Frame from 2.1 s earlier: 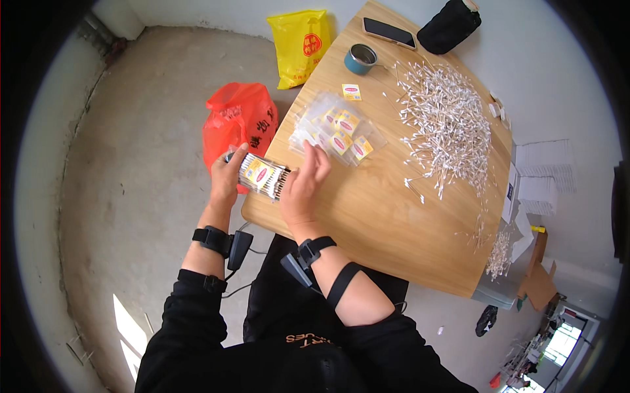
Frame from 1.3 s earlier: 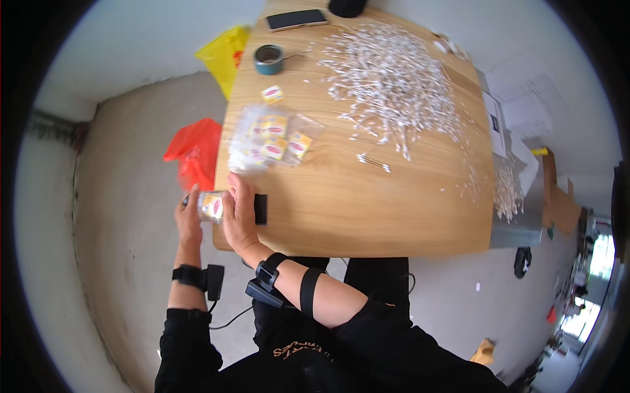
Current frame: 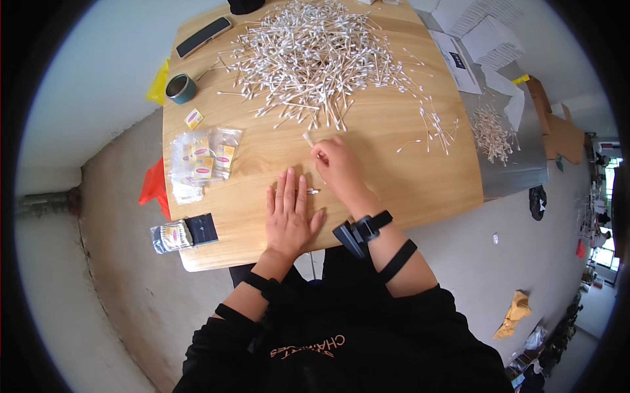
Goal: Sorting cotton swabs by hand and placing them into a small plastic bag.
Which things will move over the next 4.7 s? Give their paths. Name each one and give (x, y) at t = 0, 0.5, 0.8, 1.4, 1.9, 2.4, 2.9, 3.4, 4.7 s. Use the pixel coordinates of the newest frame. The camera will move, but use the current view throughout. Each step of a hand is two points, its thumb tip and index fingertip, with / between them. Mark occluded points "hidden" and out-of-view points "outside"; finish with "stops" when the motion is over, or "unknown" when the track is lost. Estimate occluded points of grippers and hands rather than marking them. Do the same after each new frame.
left hand: (320, 212)/(301, 176) (322, 211)/(302, 175) (323, 210)/(304, 174) (325, 214)/(303, 175) (323, 213)/(304, 176) (327, 233)/(305, 194) (322, 218)/(303, 182) (324, 218)/(303, 181) (323, 217)/(309, 182)
right hand: (315, 160)/(315, 150) (319, 185)/(318, 174) (342, 189)/(343, 182) (338, 124)/(352, 111) (332, 169)/(335, 159) (334, 164)/(334, 159) (289, 162)/(290, 156) (386, 132)/(391, 122) (321, 172)/(316, 170)

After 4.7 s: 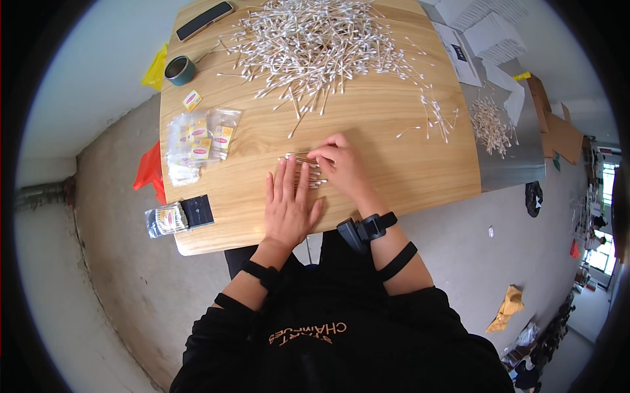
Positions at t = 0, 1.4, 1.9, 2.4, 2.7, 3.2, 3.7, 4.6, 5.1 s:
small clear plastic bag with yellow label: (166, 219) (166, 219) (166, 219) (166, 219) (166, 219) (166, 219) (166, 219) (166, 219) (181, 213)
bunch of cotton swabs: (309, 172) (299, 173) (300, 173) (298, 179) (299, 181) (303, 179) (259, 185) (200, 210) (197, 210)
left hand: (320, 200)/(306, 164) (311, 214)/(270, 154) (324, 215)/(289, 156) (318, 211)/(280, 164) (320, 210)/(284, 167) (331, 214)/(292, 167) (290, 221)/(250, 180) (159, 214)/(131, 214) (162, 200)/(173, 199)
right hand: (319, 155)/(314, 152) (342, 158)/(336, 141) (340, 154)/(327, 138) (341, 150)/(328, 131) (321, 157)/(311, 138) (314, 151)/(308, 130) (257, 165)/(248, 144) (200, 180)/(188, 164) (200, 183)/(189, 168)

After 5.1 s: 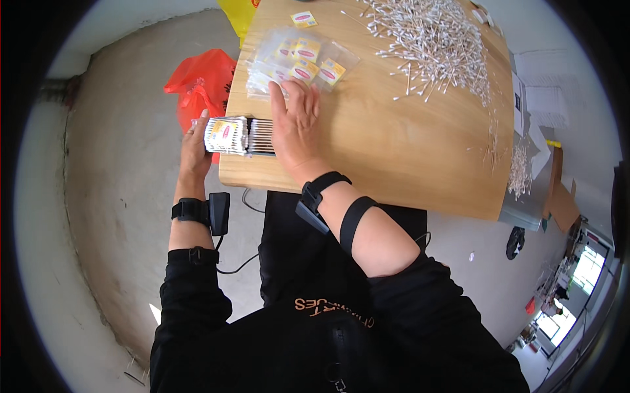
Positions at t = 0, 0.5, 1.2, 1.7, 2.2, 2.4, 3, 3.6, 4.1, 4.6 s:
small clear plastic bag with yellow label: (224, 135) (224, 135) (219, 136) (218, 136) (217, 135) (216, 136) (212, 135) (132, 137) (250, 167) (335, 207)
bunch of cotton swabs: (262, 137) (247, 137) hidden hidden hidden hidden hidden hidden hidden hidden
left hand: (204, 113)/(216, 116) (202, 113)/(210, 117) (205, 112)/(211, 123) (205, 115)/(208, 125) (202, 113)/(210, 122) (189, 133)/(201, 142) (210, 125)/(214, 122) (149, 122)/(155, 113) (249, 150)/(261, 130) (322, 169)/(341, 169)
right hand: (278, 108)/(274, 86) (255, 107)/(254, 87) (234, 122)/(250, 100) (232, 120)/(241, 101) (228, 119)/(237, 99) (234, 117)/(240, 98) (226, 124)/(238, 100) (146, 122)/(168, 80) (293, 178)/(284, 145) (358, 204)/(362, 192)

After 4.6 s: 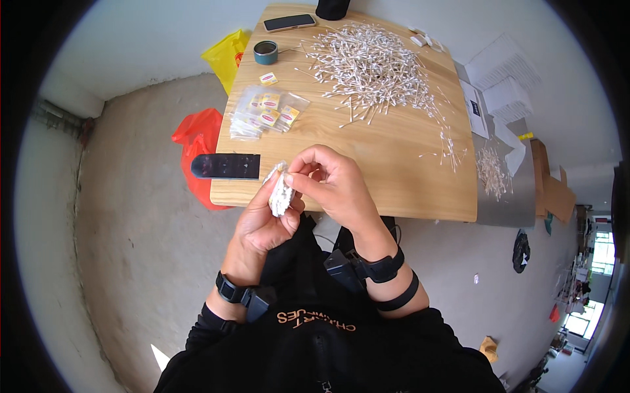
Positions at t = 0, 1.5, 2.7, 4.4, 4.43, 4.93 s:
small clear plastic bag with yellow label: (281, 192) (304, 172) (359, 180) (345, 188) stops
left hand: (273, 171)/(287, 170) (308, 160)/(311, 148) (332, 187)/(329, 165) (337, 189)/(335, 184) (335, 189)/(334, 184) (332, 188)/(330, 184)
right hand: (289, 179)/(293, 172) (333, 193)/(338, 169) (368, 184)/(369, 179) (357, 190)/(358, 187) stops

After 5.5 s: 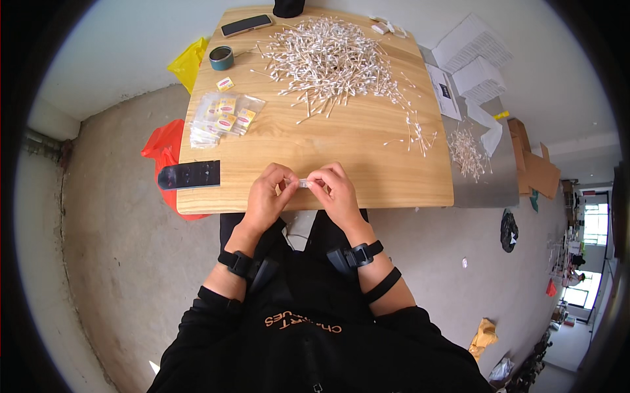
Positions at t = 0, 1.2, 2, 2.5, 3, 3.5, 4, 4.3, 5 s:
small clear plastic bag with yellow label: (303, 184) (298, 176) (301, 174) (288, 178) (292, 181) (296, 180) (297, 181) (299, 178) (305, 169)
left hand: (297, 185)/(294, 182) (292, 172)/(290, 178) (293, 169)/(293, 176) (291, 181)/(290, 175) (290, 179)/(286, 178) (298, 183)/(299, 174) (298, 186)/(295, 174) (297, 184)/(293, 174) (297, 184)/(284, 161)
right hand: (309, 184)/(311, 180) (306, 165)/(297, 174) (309, 163)/(298, 170) (300, 177)/(299, 171) (303, 177)/(302, 175) (304, 169)/(300, 174) (307, 182)/(307, 179) (308, 179)/(309, 176) (320, 173)/(315, 166)

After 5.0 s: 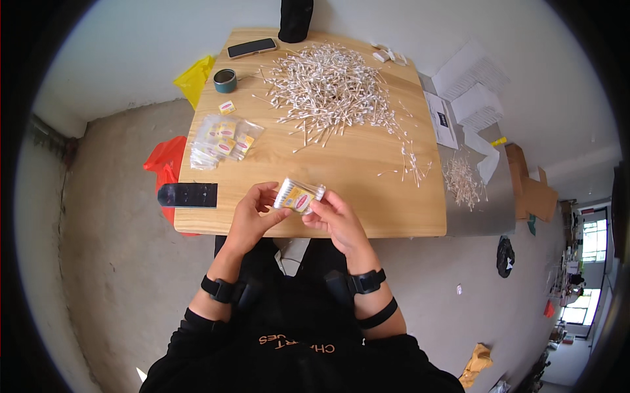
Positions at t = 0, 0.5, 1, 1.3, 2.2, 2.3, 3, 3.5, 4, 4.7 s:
small clear plastic bag with yellow label: (299, 197) (300, 210) (310, 214) (309, 219) (298, 219) (283, 217) (404, 49) (406, 55) stops
left hand: (290, 212)/(279, 189) (310, 215)/(305, 198) (309, 224)/(303, 207) (319, 230)/(303, 208) (310, 222)/(299, 210) (299, 219)/(289, 210) (266, 197)/(266, 199) (264, 199)/(266, 199) (262, 199)/(263, 198) (256, 206)/(257, 204)
right hand: (312, 202)/(308, 195) (308, 213)/(295, 199) (309, 217)/(297, 205) (310, 216)/(302, 199) (295, 220)/(284, 209) (289, 229)/(284, 223) (396, 115)/(388, 115) (328, 207)/(323, 206) (338, 209)/(333, 210) (378, 166)/(377, 162)

